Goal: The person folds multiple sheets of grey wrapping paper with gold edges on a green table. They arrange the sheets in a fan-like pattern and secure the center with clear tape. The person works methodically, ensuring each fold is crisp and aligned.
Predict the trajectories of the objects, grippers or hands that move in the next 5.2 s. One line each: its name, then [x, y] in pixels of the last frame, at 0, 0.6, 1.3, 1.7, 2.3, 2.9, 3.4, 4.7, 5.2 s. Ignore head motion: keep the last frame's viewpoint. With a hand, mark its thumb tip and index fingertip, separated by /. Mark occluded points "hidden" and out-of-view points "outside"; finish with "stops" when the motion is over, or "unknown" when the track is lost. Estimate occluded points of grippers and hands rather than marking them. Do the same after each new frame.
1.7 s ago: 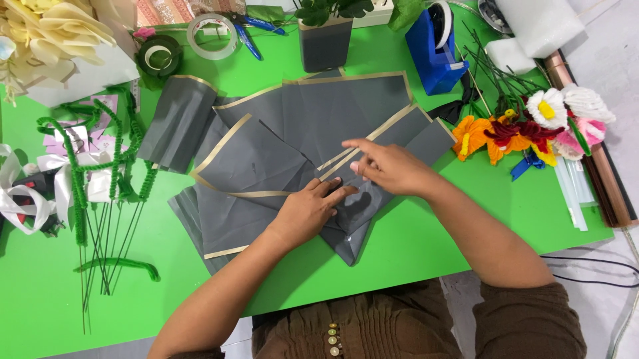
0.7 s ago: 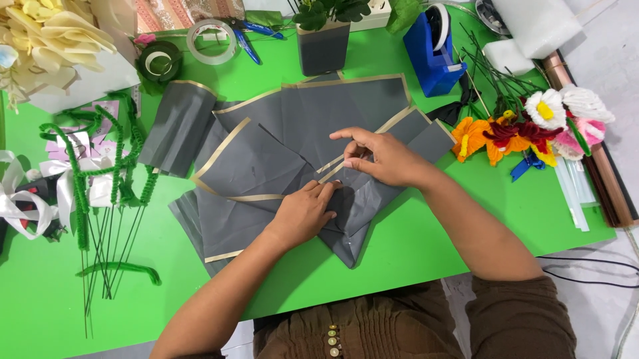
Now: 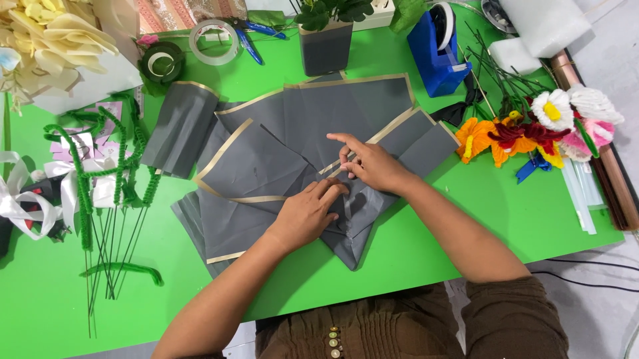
grey gold-edged wrapping paper: [404, 148] [406, 150] [407, 149] [390, 167] [393, 169] [393, 168] [397, 166] stops
piece of clear tape: [344, 173] [338, 174] [350, 179] [362, 243] [364, 249] [358, 232] [342, 201] [342, 189] [337, 187]
left hand: [336, 216]/[340, 191] [334, 217]/[346, 198] [338, 217]/[336, 205] [341, 221]/[340, 220] [348, 230]/[342, 219] [347, 232]/[342, 219] [342, 231]/[336, 219] [352, 243]/[338, 198] [352, 244]/[339, 198]
right hand: [343, 165]/[331, 137] [343, 166]/[331, 137] [351, 171]/[351, 135] [372, 250]/[361, 233] [372, 261]/[364, 238] [357, 241]/[354, 202] [339, 207]/[340, 159] [340, 203]/[346, 150] [335, 202]/[332, 146]

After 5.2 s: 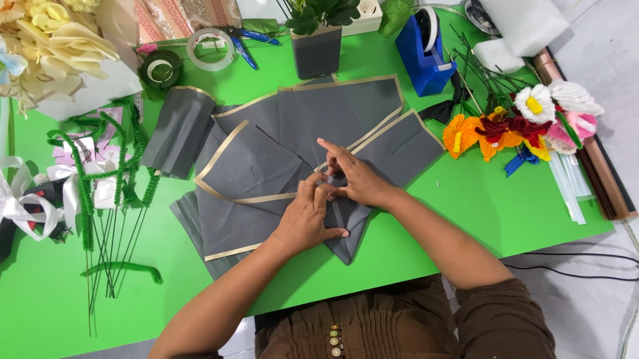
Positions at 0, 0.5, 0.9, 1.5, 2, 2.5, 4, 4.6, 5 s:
piece of clear tape: [329, 182] [326, 175] [319, 169] [318, 170] [319, 168] stops
left hand: [344, 237]/[330, 192] [343, 236]/[332, 209] [344, 234]/[334, 210] [347, 234]/[349, 193] [346, 236]/[348, 191] [347, 236]/[328, 166] [336, 207]/[345, 188] [344, 227]/[349, 196] [336, 215]/[334, 180]
right hand: [328, 197]/[323, 142] [334, 180]/[314, 134] [322, 166]/[309, 127] [319, 167]/[299, 130] [320, 157]/[311, 123] [346, 230]/[336, 217] [347, 238]/[346, 228] [361, 224]/[359, 214] [346, 210]/[341, 199]

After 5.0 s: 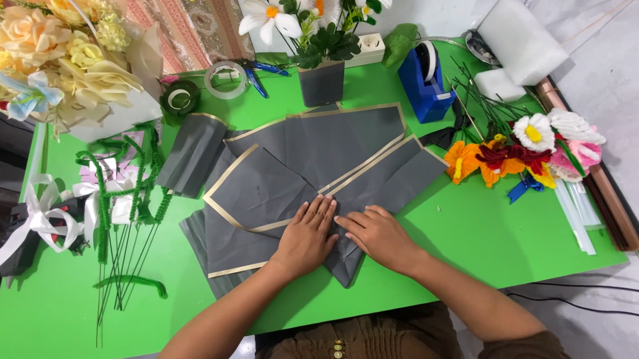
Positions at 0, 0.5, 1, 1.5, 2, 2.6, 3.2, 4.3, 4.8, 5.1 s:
grey gold-edged wrapping paper: [382, 183] [393, 176] [395, 178] [382, 187] [384, 185] [381, 186] [381, 183] [382, 180] [380, 184] [387, 182]
piece of clear tape: hidden hidden hidden hidden hidden [441, 82] [444, 95] [442, 112] [392, 166] [347, 238]
left hand: [336, 237]/[335, 204] [337, 239]/[326, 189] [336, 240]/[332, 202] [335, 238]/[330, 199] [335, 236]/[339, 217] [332, 234]/[347, 228] [334, 233]/[348, 226] [338, 239]/[348, 227] [337, 240]/[347, 227] [335, 236]/[343, 229]
right hand: [345, 233]/[341, 222] [336, 198]/[330, 192] [338, 198]/[323, 182] [388, 132]/[386, 120] [441, 82]/[441, 93] [444, 81]/[448, 92] [438, 101]/[445, 106] [440, 111]/[444, 114] [395, 167]/[390, 157] [353, 247]/[347, 231]

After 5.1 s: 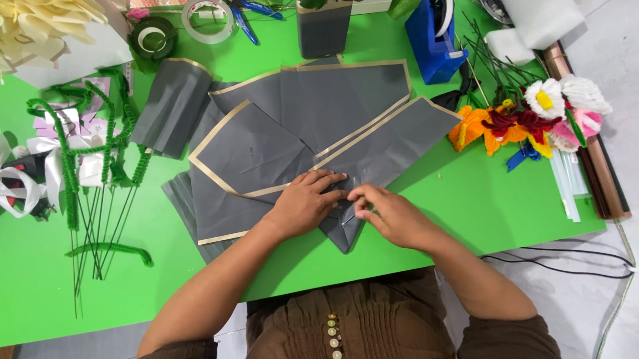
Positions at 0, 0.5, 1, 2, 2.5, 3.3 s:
left hand: [336, 202]/[343, 195] [335, 203]/[339, 197] [336, 204]/[339, 196] [337, 197]/[349, 186] [334, 198]/[338, 172] [343, 216]/[345, 176]
right hand: [358, 213]/[351, 197] [343, 221]/[343, 204] [341, 222]/[342, 202] [358, 214]/[356, 198] [365, 199]/[361, 187] [351, 207]/[348, 172]

